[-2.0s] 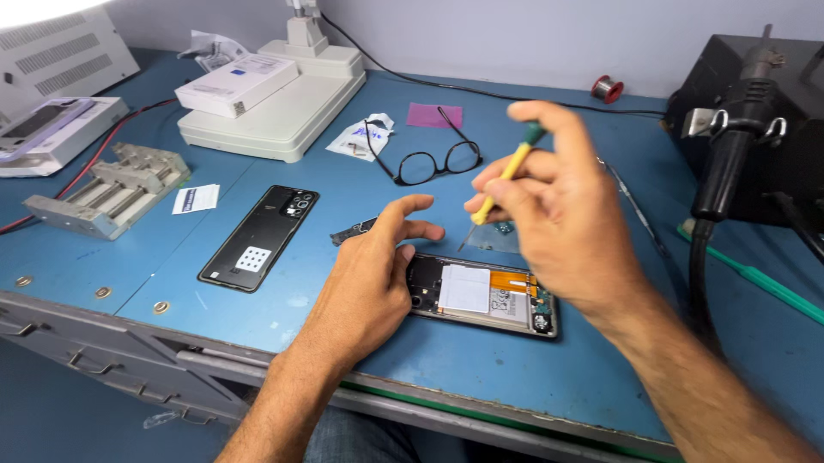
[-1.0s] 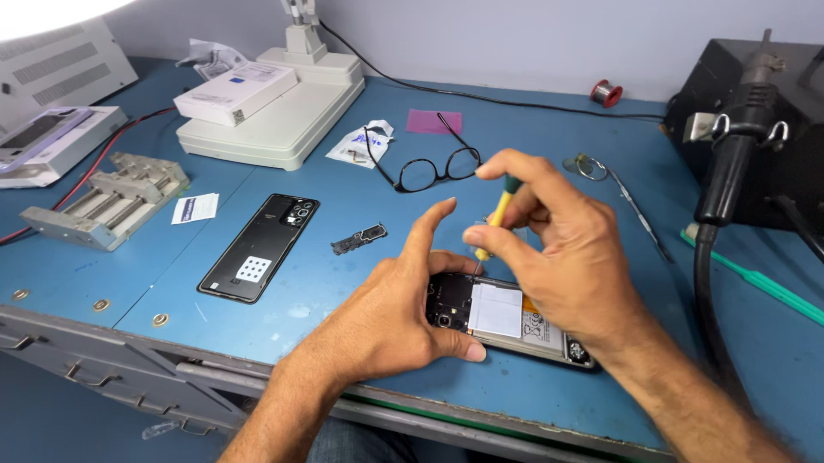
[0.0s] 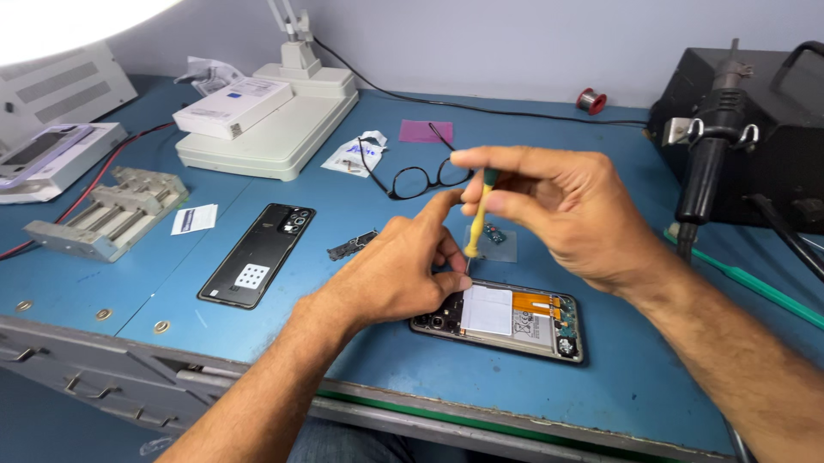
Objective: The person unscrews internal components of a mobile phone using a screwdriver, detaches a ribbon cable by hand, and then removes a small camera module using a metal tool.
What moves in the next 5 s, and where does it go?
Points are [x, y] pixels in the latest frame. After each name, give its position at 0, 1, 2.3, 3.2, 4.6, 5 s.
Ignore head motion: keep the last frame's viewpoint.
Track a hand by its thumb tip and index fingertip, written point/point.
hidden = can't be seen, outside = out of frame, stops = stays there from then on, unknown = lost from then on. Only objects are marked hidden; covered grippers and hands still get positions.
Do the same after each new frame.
yellow screwdriver with green cap: [482, 216] [525, 183] [499, 227] [477, 239] [477, 241] [479, 230]
left hand: [465, 282]/[464, 209] [449, 267]/[471, 174] [452, 274]/[455, 226] [468, 295]/[450, 199] [353, 154]/[369, 136] [437, 300]/[454, 266]
right hand: [481, 204]/[453, 165] [538, 172]/[536, 101] [505, 221]/[499, 167] [460, 236]/[454, 189] [464, 242]/[453, 186] [465, 241]/[459, 176]

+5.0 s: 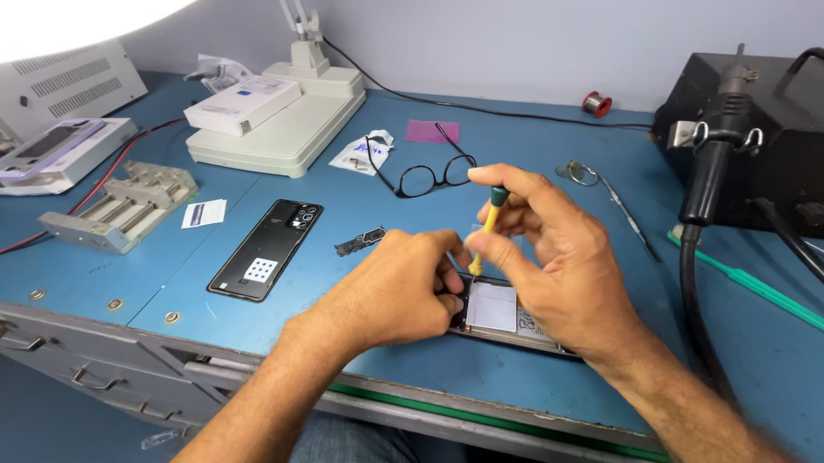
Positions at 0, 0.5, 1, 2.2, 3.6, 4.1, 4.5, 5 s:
yellow screwdriver with green cap: [488, 230] [526, 207] [563, 223] [474, 272] [478, 259] [513, 210] [471, 205] [466, 208]
left hand: [445, 298]/[462, 265] [459, 286]/[475, 232] [472, 300]/[489, 225] [452, 346]/[435, 212] [457, 341]/[425, 211] stops
right hand: [474, 240]/[470, 177] [529, 212]/[533, 140] [566, 228]/[582, 157] [459, 283]/[460, 227] [475, 259]/[456, 207] [524, 202]/[520, 149] [484, 194]/[470, 156] [475, 195]/[460, 159]

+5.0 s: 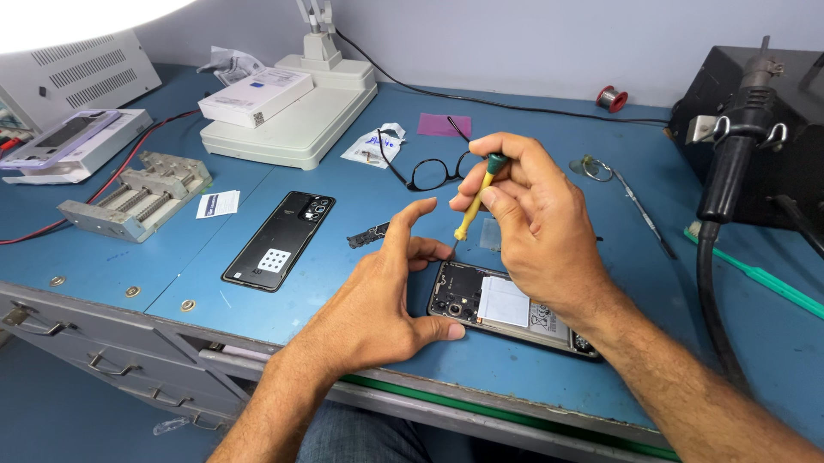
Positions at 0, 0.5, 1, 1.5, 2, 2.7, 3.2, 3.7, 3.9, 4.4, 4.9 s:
yellow screwdriver with green cap: [478, 201] [472, 205] [463, 203] [458, 204] [463, 202] [466, 198] [477, 187] [470, 212] [469, 212] [445, 227] [452, 219]
left hand: [462, 338]/[431, 202] [463, 340]/[432, 200] [460, 340]/[424, 197] [461, 337]/[426, 194] [463, 336]/[423, 196] [469, 338]/[427, 194] [466, 338]/[426, 195] [465, 339]/[426, 197] [466, 337]/[445, 223] [462, 337]/[441, 235] [463, 338]/[440, 216]
right hand: [487, 188]/[472, 151] [475, 195]/[461, 155] [453, 199]/[443, 161] [447, 198]/[427, 155] [456, 194]/[429, 141] [464, 197]/[442, 142] [483, 191]/[475, 116] [472, 214]/[460, 149] [472, 217]/[459, 150] [438, 245]/[419, 179] [443, 222]/[427, 168]

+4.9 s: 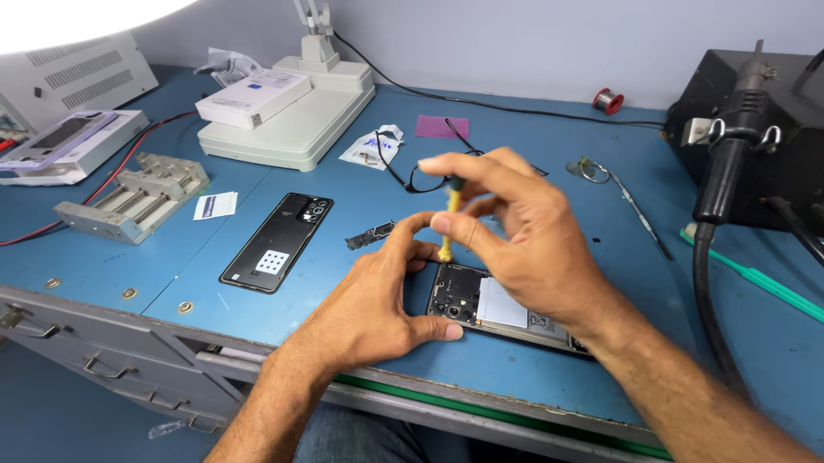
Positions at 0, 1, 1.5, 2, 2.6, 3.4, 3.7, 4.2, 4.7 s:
yellow screwdriver with green cap: [451, 220] [458, 220] [464, 229] [456, 242] [444, 235] [449, 234] [453, 228] [457, 238] [437, 257]
right hand: [442, 223]/[426, 169] [452, 216]/[435, 162] [467, 231]/[455, 164] [437, 243]/[436, 189] [449, 226]/[418, 181] [431, 239]/[419, 182] [447, 239]/[429, 168] [463, 247]/[444, 175] [428, 267]/[403, 214]

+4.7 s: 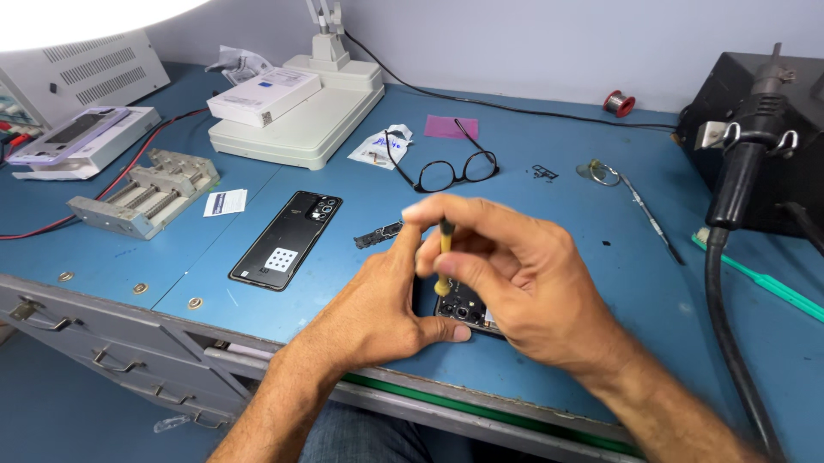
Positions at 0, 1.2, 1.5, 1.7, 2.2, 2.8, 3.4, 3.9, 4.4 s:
yellow screwdriver with green cap: [444, 256] [451, 241] [450, 240] [449, 239] [600, 200] hidden hidden hidden hidden
opened smartphone with exposed internals: [520, 311] [521, 310] [517, 312] [517, 312] [517, 312] [528, 265] [530, 261] [495, 210] [473, 277]
left hand: [470, 342]/[446, 217] [469, 340]/[444, 214] [469, 342]/[442, 215] [470, 340]/[439, 211] [467, 348]/[444, 210] [452, 226]/[401, 177] [399, 226]/[384, 208] [466, 167]/[470, 183] [410, 209]/[498, 217]
right hand: [435, 266]/[411, 213] [454, 236]/[425, 182] [446, 246]/[427, 183] [450, 243]/[426, 179] [603, 205]/[603, 189] [544, 277]/[544, 251] [554, 241]/[541, 238] [513, 225]/[517, 213] [524, 209]/[527, 194]

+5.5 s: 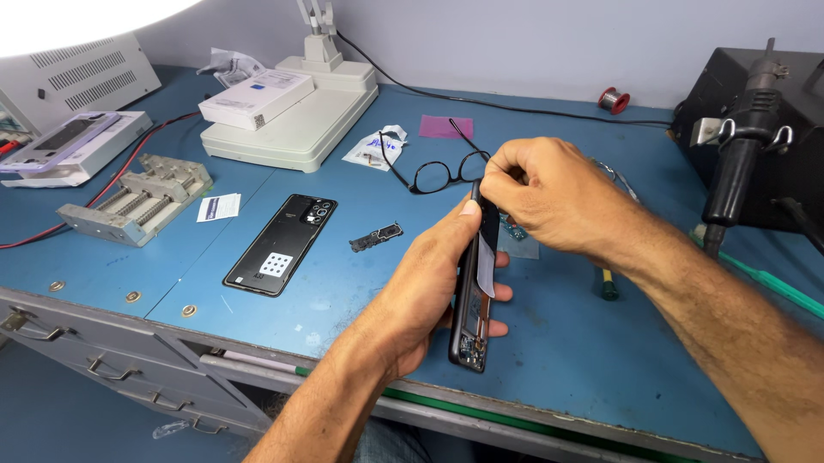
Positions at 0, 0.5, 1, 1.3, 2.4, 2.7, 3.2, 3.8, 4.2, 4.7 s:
yellow screwdriver with green cap: [605, 273] [605, 273] [605, 273] [620, 249] [571, 213] [575, 216] [565, 223] [573, 218] [578, 201] [585, 208]
opened smartphone with exposed internals: [476, 277] [445, 283] [443, 287] [445, 308] [454, 306] stops
left hand: [467, 204]/[495, 220] [416, 212]/[473, 234] [415, 213]/[484, 231] [426, 237]/[488, 222] [448, 227]/[497, 233] [449, 227]/[499, 228] [448, 226]/[495, 226] [451, 226]/[497, 263] stops
right hand: [485, 183]/[496, 202] [503, 214]/[515, 236] [543, 207]/[545, 191] [608, 235]/[628, 227] [548, 208]/[548, 208] [544, 214]/[547, 212] [533, 220]/[563, 202] [551, 198]/[578, 193] [556, 209]/[568, 210] [564, 214]/[570, 213]

